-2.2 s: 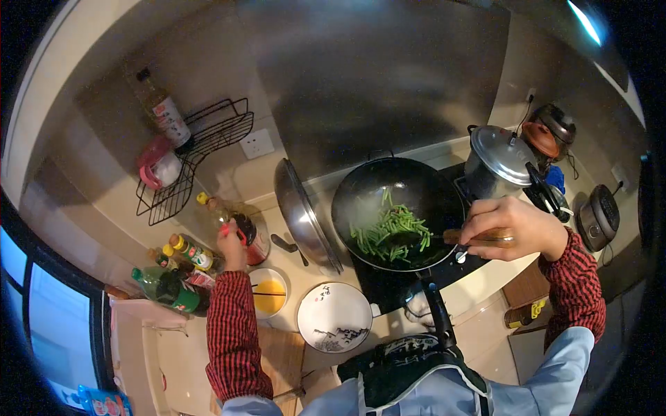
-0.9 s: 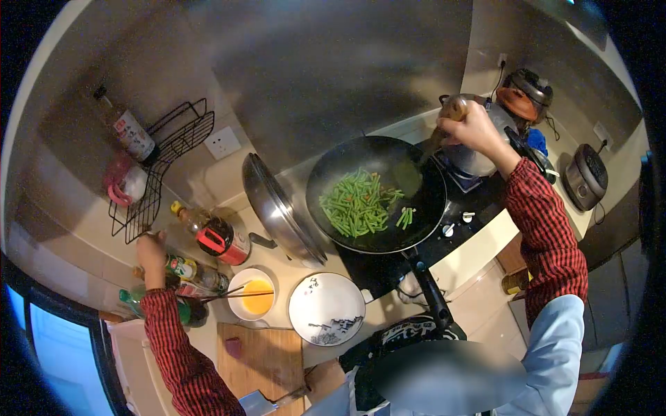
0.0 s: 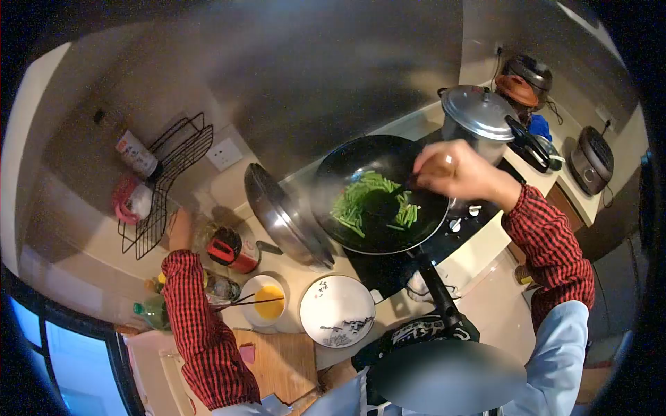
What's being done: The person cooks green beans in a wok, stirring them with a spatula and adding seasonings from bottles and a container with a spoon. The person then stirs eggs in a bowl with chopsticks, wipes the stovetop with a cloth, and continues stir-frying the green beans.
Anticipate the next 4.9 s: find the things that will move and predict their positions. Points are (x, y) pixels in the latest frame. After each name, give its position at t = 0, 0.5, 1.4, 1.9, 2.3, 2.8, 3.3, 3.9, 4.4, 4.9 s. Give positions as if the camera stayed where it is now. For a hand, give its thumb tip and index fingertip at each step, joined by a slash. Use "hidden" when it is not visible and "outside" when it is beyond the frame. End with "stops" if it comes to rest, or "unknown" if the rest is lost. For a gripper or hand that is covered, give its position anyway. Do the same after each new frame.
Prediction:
metal spatula with wooden handle: (410, 187) (403, 156) (422, 151) (390, 171) (430, 210) (424, 139) (403, 158) (432, 137) (435, 185) (421, 184)
left hand: (193, 218)/(186, 216) (190, 220)/(186, 222) (191, 223)/(181, 219) (224, 239)/(218, 240) (439, 299)/(447, 309) (450, 304)/(450, 305) (453, 307)/(451, 306) (454, 311)/(456, 303) (455, 310)/(453, 302) (389, 320)/(402, 317)
right hand: (428, 181)/(425, 171) (426, 127)/(426, 127) (447, 118)/(451, 123) (414, 176)/(408, 168) (464, 215)/(453, 206) (436, 121)/(435, 122) (417, 131)/(418, 132) (441, 106)/(443, 106) (471, 186)/(463, 181) (460, 201)/(452, 195)

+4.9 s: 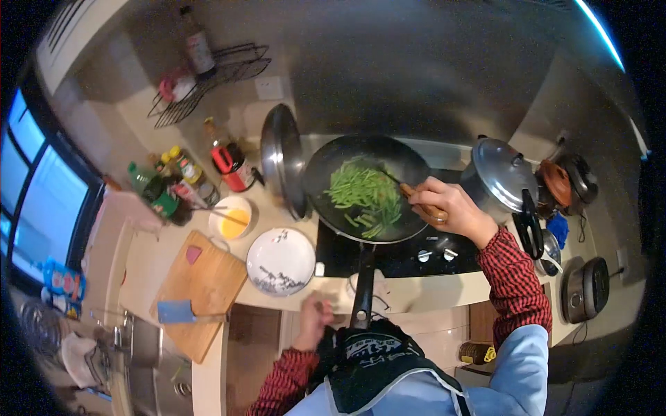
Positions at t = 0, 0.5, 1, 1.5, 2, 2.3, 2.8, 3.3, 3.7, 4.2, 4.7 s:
metal spatula with wooden handle: (402, 186) (393, 224) (393, 224) (393, 224) (393, 224) (393, 224) (393, 224) (393, 224) (394, 214) (403, 202) (440, 201)
white plate with black drawing: (280, 262) (271, 271) (159, 327) (137, 354) (127, 348) (128, 348) (128, 345) (168, 308) (267, 238) (330, 190) (338, 179)
left hand: (315, 294)/(327, 298) (270, 303)/(270, 296) (171, 358)/(169, 352) (152, 380)/(151, 376) (142, 374)/(140, 371) (142, 374)/(140, 370) (141, 371)/(139, 366) (159, 336)/(160, 327) (223, 268)/(230, 260) (293, 215)/(301, 215) (308, 185)/(307, 187)
right hand: (423, 216)/(416, 204) (428, 282)/(428, 270) (237, 328)/(237, 324) (136, 318)/(137, 314) (142, 323)/(146, 317) (145, 321)/(149, 316) (122, 312)/(130, 319) (264, 302)/(265, 300) (421, 264)/(407, 258) (436, 233)/(422, 223) (488, 190)/(484, 190)

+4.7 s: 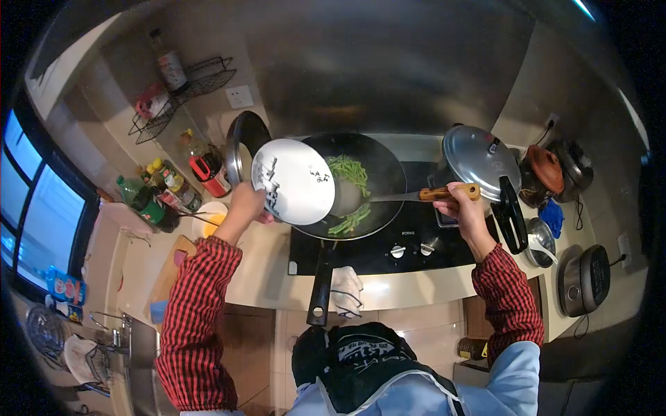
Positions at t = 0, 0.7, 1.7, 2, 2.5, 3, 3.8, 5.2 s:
metal spatula with wooden handle: (404, 197) (404, 163) (347, 182) (370, 190) (319, 165) (340, 150) (337, 208) (352, 296)
white plate with black drawing: (292, 182) (353, 94) (242, 245) (256, 280) (257, 272) stops
steel wok lid with black handle: (246, 149) (246, 149) (246, 149) (246, 149) (246, 149) (246, 149) (248, 156) (347, 186)
left hand: (262, 190)/(264, 192) (325, 100)/(324, 79) (229, 283)/(237, 282) (248, 310)/(251, 308) (245, 298)/(248, 295) (224, 205)/(223, 198) (213, 165)/(223, 170) (344, 152)/(338, 153)
right hand: (452, 185)/(449, 184) (427, 170)/(431, 164) (372, 191)/(361, 183) (400, 188)/(381, 177) (330, 141)/(329, 133) (344, 165)/(339, 153) (353, 252)/(339, 233) (426, 302)/(410, 301)

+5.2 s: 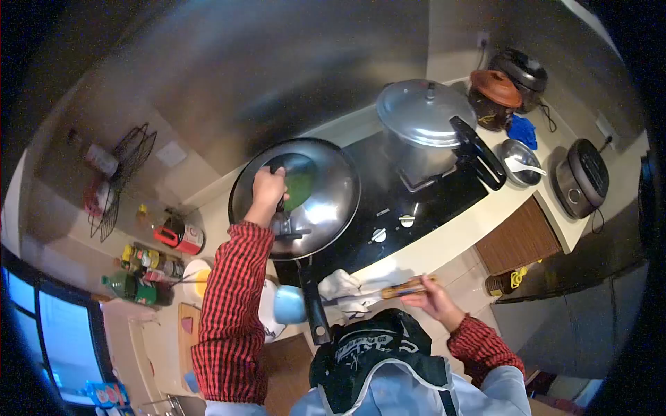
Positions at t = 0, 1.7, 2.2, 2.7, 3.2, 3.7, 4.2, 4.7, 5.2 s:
metal spatula with wooden handle: (352, 297) (284, 310) stops
white cloth with dark trim: (341, 290) (297, 277) (381, 254) (437, 205) (432, 199) (410, 202) (367, 152) (385, 217) (404, 254)
left hand: (279, 167)/(275, 170) (328, 332)/(332, 328) (326, 321)/(335, 321) (327, 312)/(336, 312) (324, 316)/(331, 315) (324, 314)/(330, 310) (320, 320)/(326, 315) (323, 323)/(328, 314) (327, 325)/(329, 318)
right hand: (424, 275)/(409, 280) (301, 285)/(293, 275) (386, 265)/(373, 254) (439, 213)/(433, 200) (441, 211)/(433, 202) (421, 208)/(411, 200) (355, 149)/(356, 143) (384, 196)/(385, 216) (413, 262)/(406, 246)

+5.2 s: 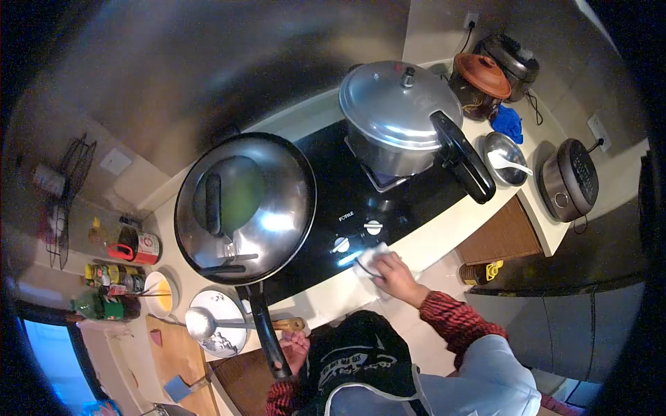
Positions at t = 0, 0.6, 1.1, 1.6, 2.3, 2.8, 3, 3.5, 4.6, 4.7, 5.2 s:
white cloth with dark trim: (371, 261) (322, 265) (342, 211) (384, 248) (358, 299) (383, 268) (392, 267) (377, 240) (398, 246) (379, 252) (356, 252)
left hand: (289, 343)/(291, 335) (277, 344)/(286, 339) (269, 367)/(271, 358) (266, 355)/(275, 347) (355, 327)/(345, 307) (369, 282)/(358, 272) (376, 283)/(367, 277) (376, 266)/(369, 262) (395, 270)/(388, 260) (380, 276)/(375, 266) (363, 273)/(355, 265)
right hand: (380, 275)/(372, 259) (324, 286)/(316, 267) (304, 217)/(307, 206) (393, 260)/(380, 248) (367, 287)/(367, 283) (401, 250)/(406, 243) (403, 238)/(408, 231) (363, 238)/(370, 218) (395, 245)/(395, 239) (375, 252)/(375, 239) (347, 247)/(337, 238)

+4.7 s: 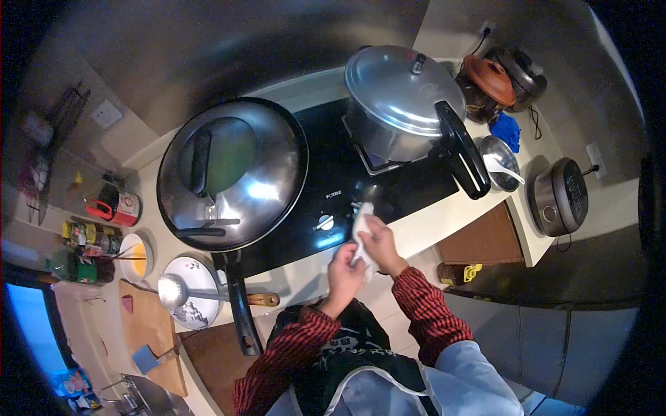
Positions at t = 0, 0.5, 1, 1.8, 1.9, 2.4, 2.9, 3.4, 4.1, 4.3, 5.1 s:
metal spatula with wooden handle: (218, 295) (218, 295) (218, 295) (218, 295) (218, 295) (217, 296) (220, 308) (211, 329) (289, 308) (386, 277) (228, 279)
steel wok lid with black handle: (232, 174) (232, 174) (232, 174) (232, 174) (232, 174) (232, 174) (232, 174) (232, 174) (232, 174) (232, 174) (109, 162)
white cloth with dark trim: (363, 235) (339, 232) (341, 231) (369, 246) (406, 218) (385, 240) (286, 279) stops
left hand: (363, 259)/(358, 248) (345, 254)/(338, 245) (348, 258)/(338, 249) (335, 277)/(330, 267) (334, 292)/(332, 284) (262, 302)/(266, 290) (262, 346)/(262, 335) (179, 347)/(170, 340) (139, 234)/(135, 222) (187, 170)/(189, 162) (78, 230)/(72, 215)
right hand: (360, 234)/(361, 221) (332, 225)/(323, 215) (336, 229)/(340, 216) (376, 234)/(370, 219) (417, 209)/(413, 195) (371, 252)/(376, 236) (267, 339)/(255, 316) (239, 366)/(238, 354) (412, 409)/(424, 376) (475, 371)/(488, 337) (294, 334)/(257, 325)

